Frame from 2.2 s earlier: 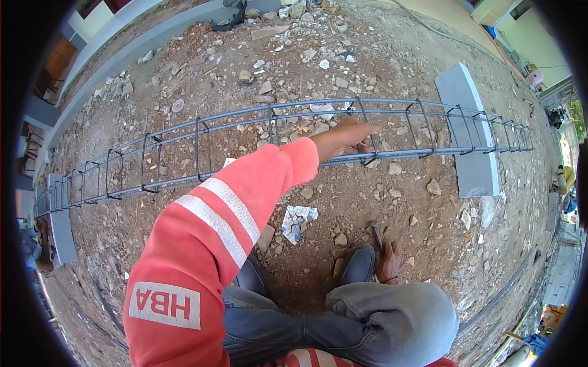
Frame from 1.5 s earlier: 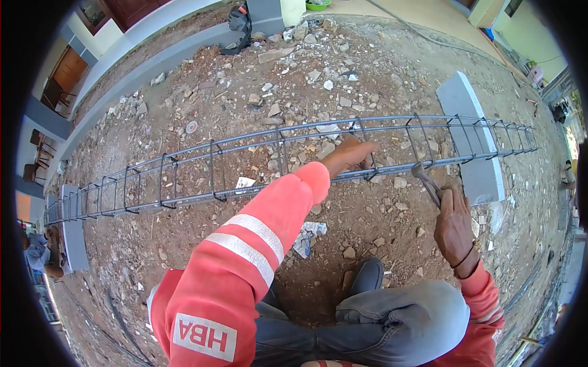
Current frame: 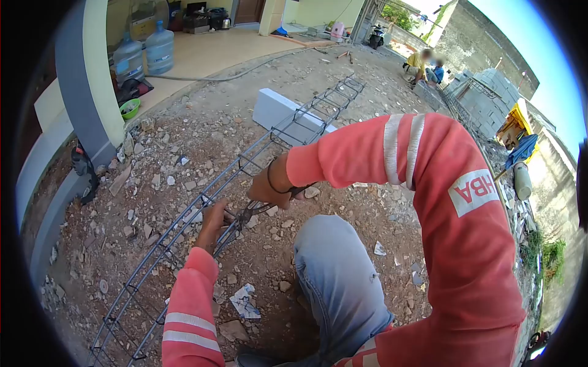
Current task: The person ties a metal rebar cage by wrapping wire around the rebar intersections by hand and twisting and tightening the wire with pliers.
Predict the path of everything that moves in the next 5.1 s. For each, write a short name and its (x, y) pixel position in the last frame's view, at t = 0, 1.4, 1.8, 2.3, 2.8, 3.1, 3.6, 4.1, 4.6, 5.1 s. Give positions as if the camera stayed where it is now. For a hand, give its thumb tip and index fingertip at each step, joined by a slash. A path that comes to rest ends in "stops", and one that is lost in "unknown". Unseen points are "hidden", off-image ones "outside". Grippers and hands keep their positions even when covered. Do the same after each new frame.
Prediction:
long metal pliers: (254, 209) (263, 221) (251, 205) (255, 201) (226, 188) (242, 211) (272, 223) (269, 231) (232, 206) (215, 217)
left hand: (225, 197)/(229, 209) (218, 193)/(224, 203) (215, 192)/(227, 207) (213, 194)/(226, 210) (216, 193)/(223, 203) (216, 191)/(226, 207) (215, 195)/(227, 209) (214, 194)/(225, 207) (225, 199)/(228, 204) (217, 203)/(222, 219)
right hand: (289, 209)/(275, 199) (289, 243)/(279, 222) (274, 194)/(255, 191) (279, 190)/(264, 185) (225, 160)/(225, 156) (285, 196)/(261, 189) (295, 234)/(292, 220) (290, 254)/(288, 236) (245, 172)/(244, 168) (211, 196)/(214, 190)

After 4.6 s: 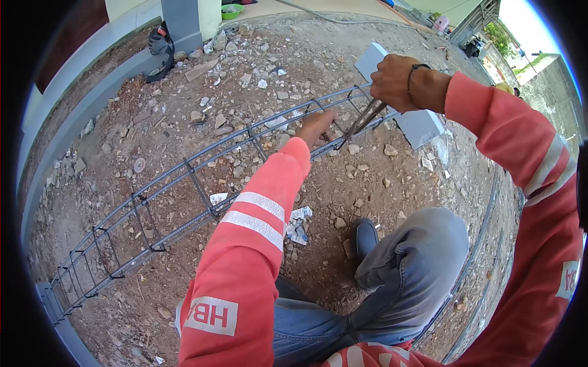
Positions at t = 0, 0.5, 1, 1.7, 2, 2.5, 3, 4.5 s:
long metal pliers: (365, 119) (347, 120) (350, 118) (346, 124) (365, 118) (379, 157) stops
left hand: (337, 115)/(333, 122) (331, 114)/(324, 132) (380, 154)/(371, 127) (372, 120)/(371, 123) (373, 176)/(365, 178) (349, 130)/(329, 135) (333, 125)/(331, 139) (334, 121)/(329, 134)
right hand: (393, 96)/(393, 92) (354, 100)/(359, 96) (351, 95)/(351, 92) (344, 101)/(343, 95) (387, 100)/(383, 94) (401, 176)/(405, 177) (393, 175)/(399, 175) (398, 187)/(403, 171)

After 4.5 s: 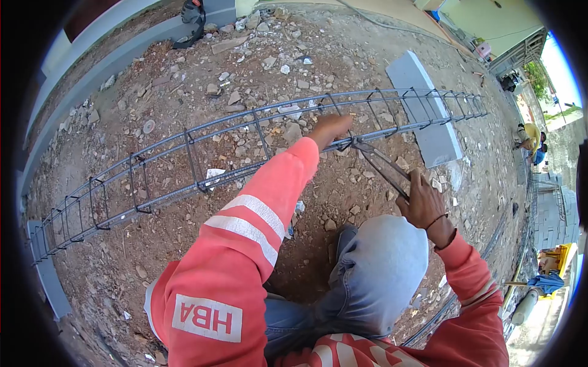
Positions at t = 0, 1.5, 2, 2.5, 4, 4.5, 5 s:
long metal pliers: (383, 168) (367, 198) (348, 206) (356, 206) stops
thin piece of tie wire: hidden (370, 155) (355, 157) (356, 139) (262, 108) (165, 15) (169, 34)
left hand: (346, 120)/(338, 133) (374, 174)/(356, 168) (353, 166)/(342, 168) (358, 150)/(351, 142) (249, 143)/(273, 130) (156, 35)/(181, 31) (142, 38)/(162, 24)
right hand: (395, 203)/(405, 188) (386, 222)/(362, 204) (369, 213)/(368, 189) (370, 135)/(361, 132) (235, 170)/(253, 207) unknown

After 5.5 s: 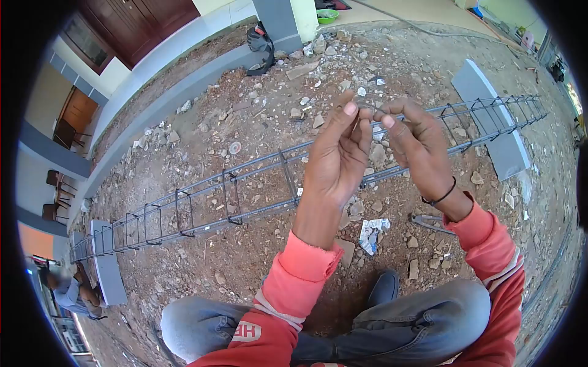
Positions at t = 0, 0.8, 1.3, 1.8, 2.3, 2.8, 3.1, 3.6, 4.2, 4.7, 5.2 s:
thin piece of tie wire: (372, 107) (365, 218) (366, 200) (360, 183) (362, 183) (370, 189) (370, 181) (370, 174) (370, 181) stops
left hand: (348, 108)/(348, 95) (360, 147)/(359, 150) (363, 144)/(360, 154) (358, 180)/(357, 173) (362, 175)/(360, 170) (365, 173)/(363, 172) (365, 174)/(364, 173) (371, 182)/(363, 172) (369, 181)/(363, 175) (369, 186)/(368, 181) (371, 186)/(370, 178)
right hand: (388, 117)/(380, 113) (371, 225)/(366, 226) (371, 211)/(367, 212) (366, 188)/(361, 188) (367, 187)/(356, 190) (379, 202)/(381, 204) (384, 180)/(388, 180) (386, 168)/(385, 165) (388, 188)/(384, 181) (377, 191)/(381, 183) (381, 184)/(384, 178)

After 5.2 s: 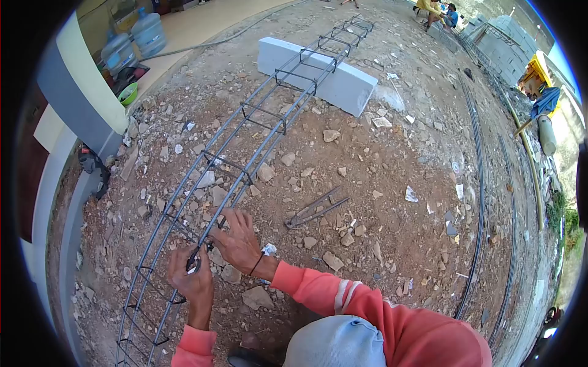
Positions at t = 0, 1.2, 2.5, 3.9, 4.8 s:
long metal pliers: (316, 208) (316, 208) (316, 208) (266, 265) (231, 260)
thin piece of tie wire: (207, 242) (210, 248) (201, 250) (219, 230) (221, 229)
left hand: (202, 250)/(194, 246) (207, 247)/(218, 236) (196, 224)/(199, 230) (192, 216)/(203, 228) (189, 214)/(203, 232)
right hand: (214, 238)/(212, 232) (213, 266)/(209, 260) (214, 240)/(213, 264) (268, 267)/(266, 259) (264, 277)/(240, 258)

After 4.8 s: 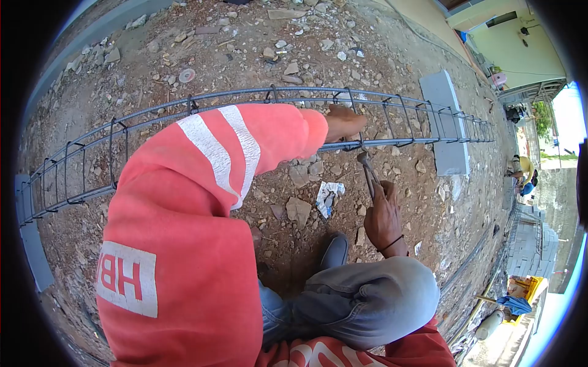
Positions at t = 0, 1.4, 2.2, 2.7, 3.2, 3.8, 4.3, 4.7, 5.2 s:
long metal pliers: (371, 179) (377, 176) (376, 178) (373, 178) (377, 173) (350, 174) (365, 192) (351, 181) (361, 188)
thin piece of tie wire: (362, 149) (363, 148) (363, 146) (362, 147) (360, 146) (337, 146) (349, 148) stops
left hand: (363, 117)/(347, 135) (365, 121)/(337, 110) (367, 121)/(346, 129) (367, 123)/(347, 123) (362, 123)/(342, 130) (346, 121)/(335, 131) (353, 115)/(340, 129) (353, 119)/(320, 106) (350, 117)/(339, 129)
right hand: (378, 210)/(376, 184) (386, 200)/(391, 188) (384, 206)/(388, 196) (376, 203)/(388, 188) (388, 194)/(387, 191) (338, 190)/(349, 186) (358, 207)/(350, 200) (332, 202)/(343, 202) (355, 205)/(352, 202)

